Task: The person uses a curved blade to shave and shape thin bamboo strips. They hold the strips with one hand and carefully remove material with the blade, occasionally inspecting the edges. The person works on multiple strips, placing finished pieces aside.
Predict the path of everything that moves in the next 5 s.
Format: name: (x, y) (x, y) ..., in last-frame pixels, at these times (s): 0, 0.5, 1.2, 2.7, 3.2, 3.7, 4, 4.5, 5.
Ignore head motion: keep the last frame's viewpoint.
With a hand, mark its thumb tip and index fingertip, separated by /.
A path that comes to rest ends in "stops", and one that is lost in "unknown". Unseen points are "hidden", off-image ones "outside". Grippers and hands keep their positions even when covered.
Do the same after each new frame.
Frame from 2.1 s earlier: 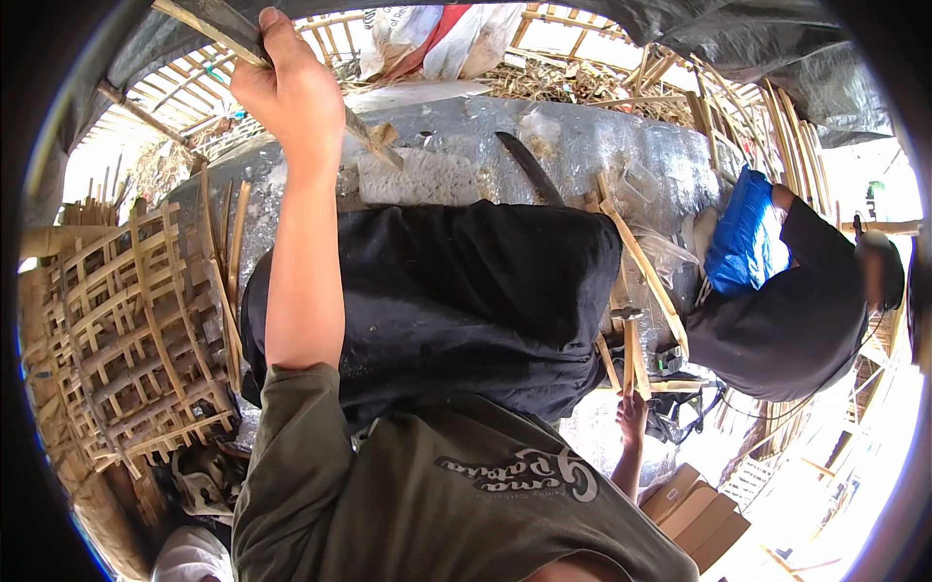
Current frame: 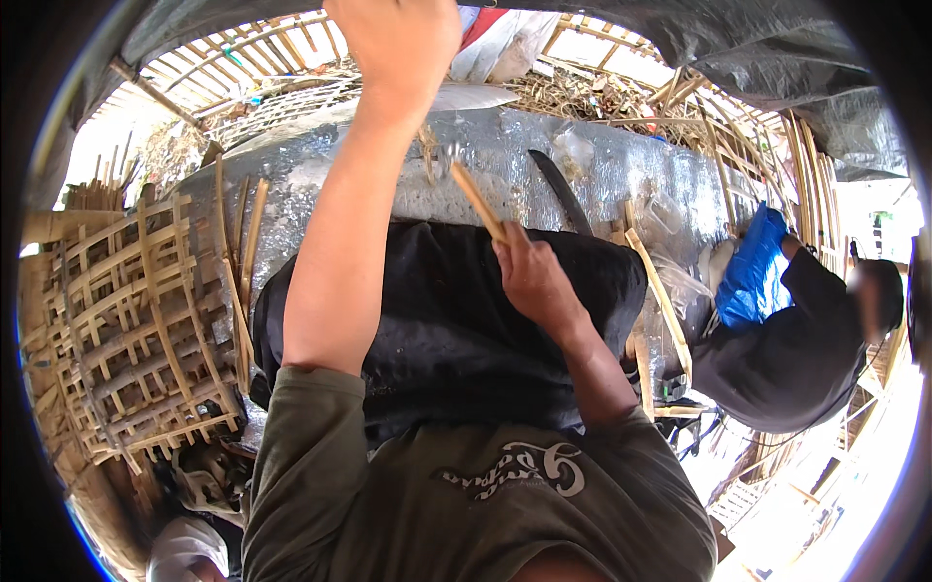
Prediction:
wooden-handled hammer: (482, 208) (571, 118) (478, 156) (537, 185) (544, 196) (548, 201) (542, 205) (509, 219) (509, 149)
dark-skinned bamboo strip with a node: (408, 95) (393, 84) (391, 89) (312, 154) (405, 174) (400, 188) (401, 191) (406, 175) (394, 170)
left hand: outside outside outside (153, 172)/(196, 135) (303, 152)/(304, 151) (286, 187)/(285, 191) (290, 174)/(266, 166) (368, 187)/(350, 200) (364, 189)/(346, 202)
right hand: (504, 247)/(507, 227) (540, 183)/(548, 170) (495, 205)/(501, 188) (526, 216)/(510, 213) (541, 215)/(526, 215) (543, 218)/(527, 218) (535, 223)/(522, 224) (502, 231)/(496, 238) (505, 177)/(506, 171)

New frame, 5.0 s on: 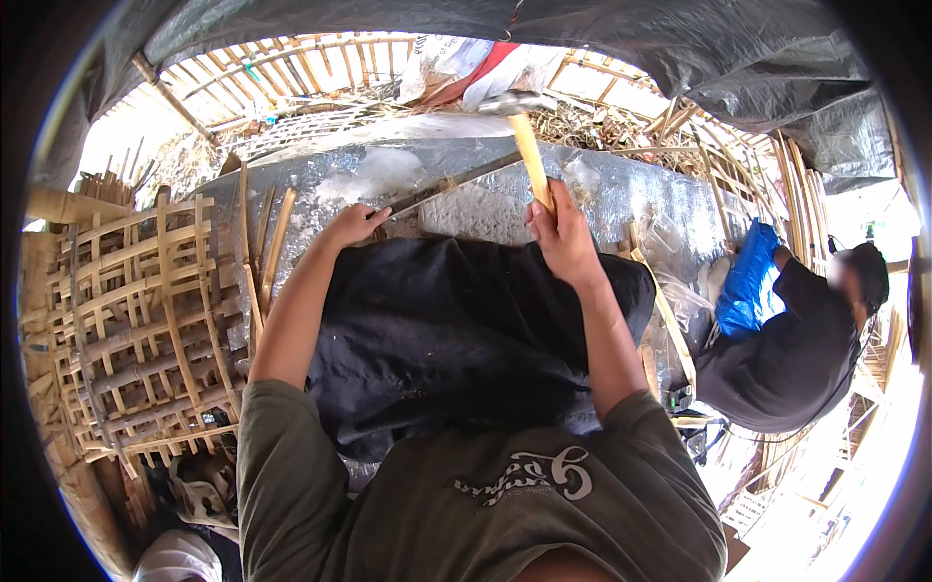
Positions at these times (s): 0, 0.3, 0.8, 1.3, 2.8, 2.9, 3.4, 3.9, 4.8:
wooden-handled hammer: (537, 175) (487, 193) (478, 204) (470, 210) (484, 183) (508, 158) (520, 168) (488, 167) (497, 175)
dark-skinned bamboo strip with a node: (428, 192) (426, 193) (422, 194) (423, 198) (425, 198) (425, 201) (425, 198) (423, 199) (393, 199)
right hand: (534, 200)/(534, 195) (501, 209)/(508, 203) (490, 222)/(501, 214) (480, 230)/(492, 224) (491, 211)/(502, 209) (498, 192)/(509, 192) (505, 209)/(515, 206) (479, 203)/(492, 201) (505, 206)/(517, 203)

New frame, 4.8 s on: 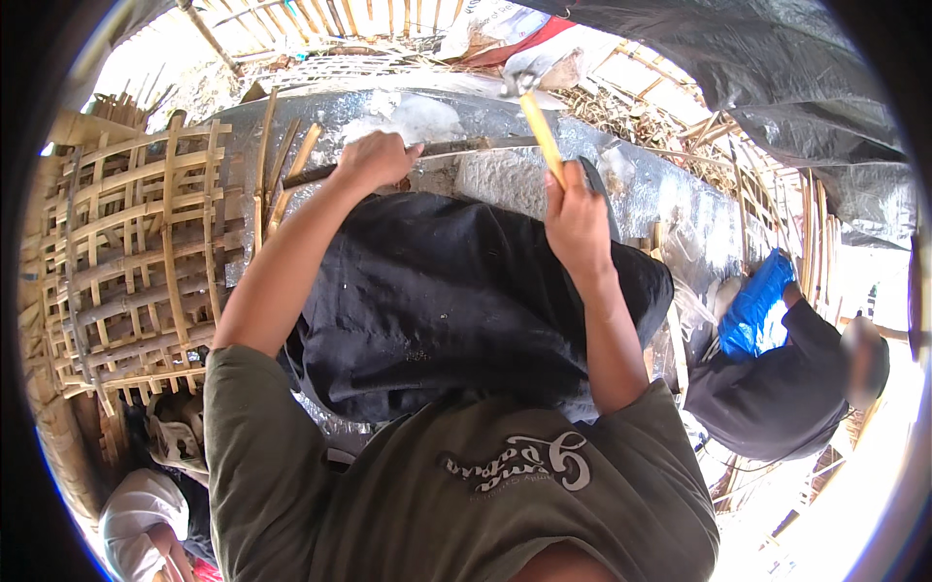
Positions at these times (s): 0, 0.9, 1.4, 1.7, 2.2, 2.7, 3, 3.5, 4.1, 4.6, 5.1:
wooden-handled hammer: (546, 145) (678, 187) (694, 206) (697, 214) (670, 218) (667, 210) (666, 211) (635, 230) (640, 237) (528, 184) (517, 160)
dark-skinned bamboo strip with a node: (437, 148) (484, 114) (504, 186) (532, 208) (524, 224) (511, 229) (511, 231) (491, 242) (306, 150) (393, 139) (437, 174)
left hand: (424, 145)/(388, 161) (400, 132)/(363, 152) (406, 201)/(371, 220) (406, 217)/(373, 232) (401, 229)/(367, 246) (394, 241)/(361, 259) (408, 247)/(371, 267) (395, 248)/(358, 268) (274, 195)/(289, 235) (360, 191)/(341, 198) (410, 199)/(389, 202)
right hand: (549, 179)/(561, 179) (636, 195)/(642, 214) (670, 182)/(676, 202) (693, 202)/(680, 212) (671, 203)/(661, 216) (657, 198)/(655, 209) (657, 199)/(656, 206) (640, 211)/(630, 224) (651, 217)/(639, 224) (525, 209)/(534, 213) (524, 186)/(532, 169)

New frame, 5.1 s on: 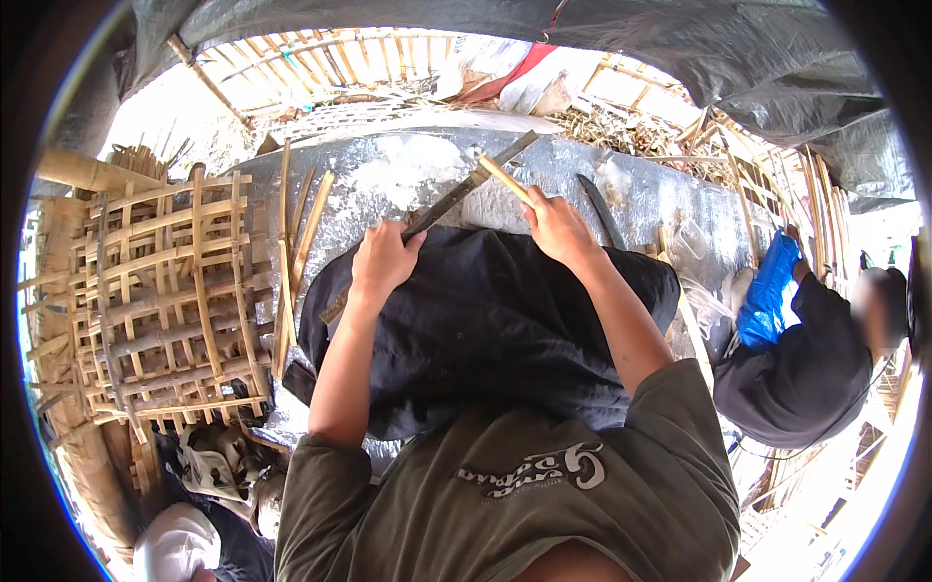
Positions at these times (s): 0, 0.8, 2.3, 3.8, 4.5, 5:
wooden-handled hammer: (513, 186) (590, 186) (612, 219) (699, 354) (682, 354) (659, 353)
dark-skinned bamboo strip with a node: (441, 208) (414, 173) (298, 231) hidden hidden hidden
left hand: (419, 233)/(401, 237) (397, 191)/(403, 217) (290, 255)/(305, 273) (550, 234)/(545, 211) (598, 260)/(591, 255) (579, 255)/(571, 253)
right hand: (522, 209)/(528, 193) (583, 188)/(587, 192) (605, 214)/(609, 232) (689, 368)/(696, 367) (677, 357)/(680, 361) (658, 364)/(669, 345)

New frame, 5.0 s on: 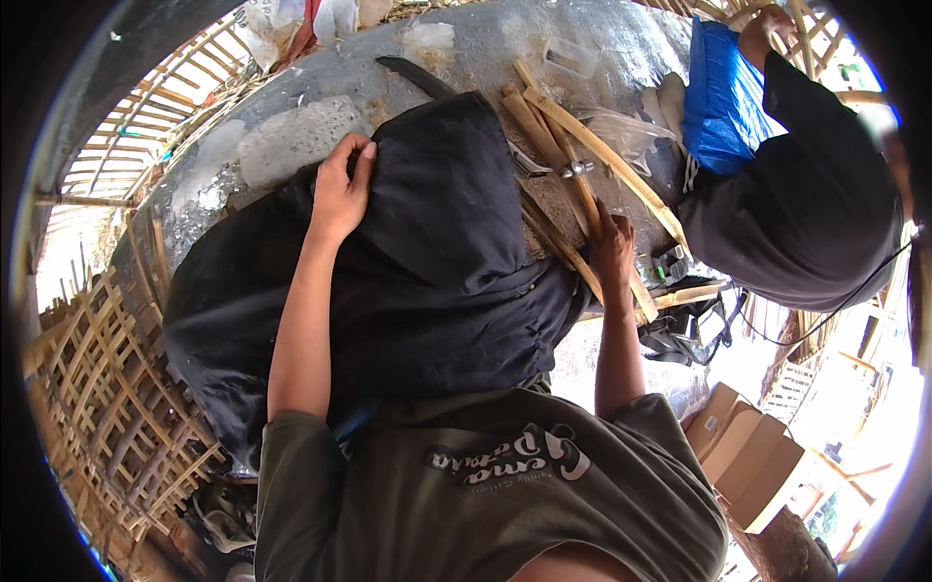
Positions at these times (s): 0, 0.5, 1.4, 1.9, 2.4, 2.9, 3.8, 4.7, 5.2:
wooden-handled hammer: (591, 215) (631, 220) (521, 186) (522, 176) (605, 175) (660, 185) outside (559, 258) (552, 263)
wide pale bamboo strip: (553, 154) (583, 144) (377, 134) (345, 145) (362, 153) (322, 150) (177, 198) (259, 140) (237, 143)
left hand: (373, 145)/(369, 147) (383, 141)/(379, 144) (442, 164)/(445, 133) (405, 150)/(420, 133) (337, 135)/(354, 119) (202, 158)/(218, 137) (123, 238)/(126, 222) (154, 192)/(156, 168) (199, 154)/(203, 131)
right hand: (596, 229)/(601, 201) (614, 222)/(617, 217) (526, 228)/(531, 187) (514, 218)/(519, 187) (580, 188)/(581, 172) (640, 183)/(646, 161) outside (570, 283)/(578, 261) (342, 125)/(336, 79)

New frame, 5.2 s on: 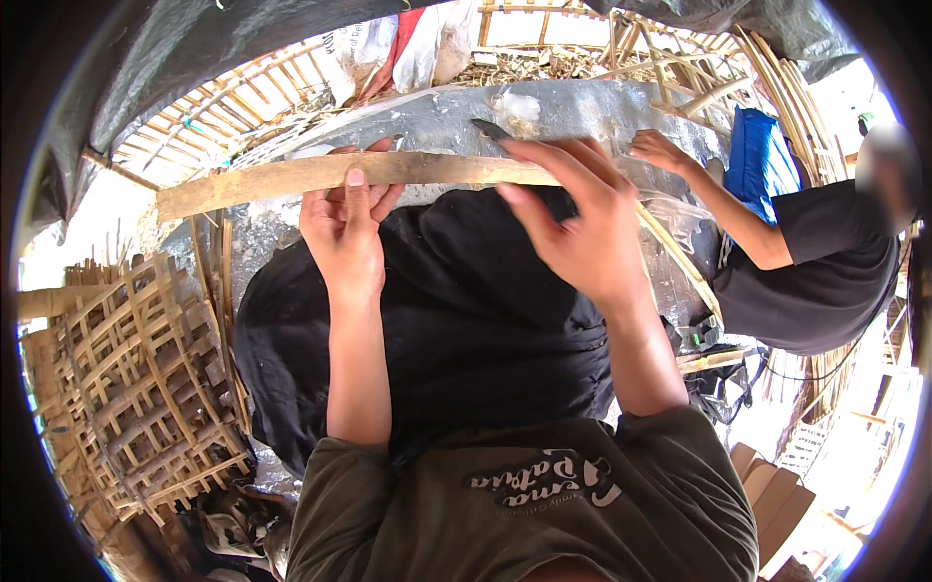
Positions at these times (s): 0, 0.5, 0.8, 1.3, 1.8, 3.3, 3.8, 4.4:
wide pale bamboo strip: (371, 169) (344, 174) (328, 172) (278, 180) (382, 161) (412, 149) (408, 147) (435, 140)
left hand: (355, 167)/(355, 147) (358, 170)/(359, 149) (315, 174)/(316, 152) (220, 215)/(220, 195) (293, 179)/(299, 158) (449, 186)/(449, 159) (436, 190)/(431, 168) (451, 188)/(440, 168)
right hand: (516, 187)/(523, 150) (405, 114)/(401, 105) (488, 67)/(495, 58) (523, 8)/outside (564, 162)/(558, 113) (516, 269)/(530, 256) (560, 265)/(580, 226) (600, 275)/(613, 265)

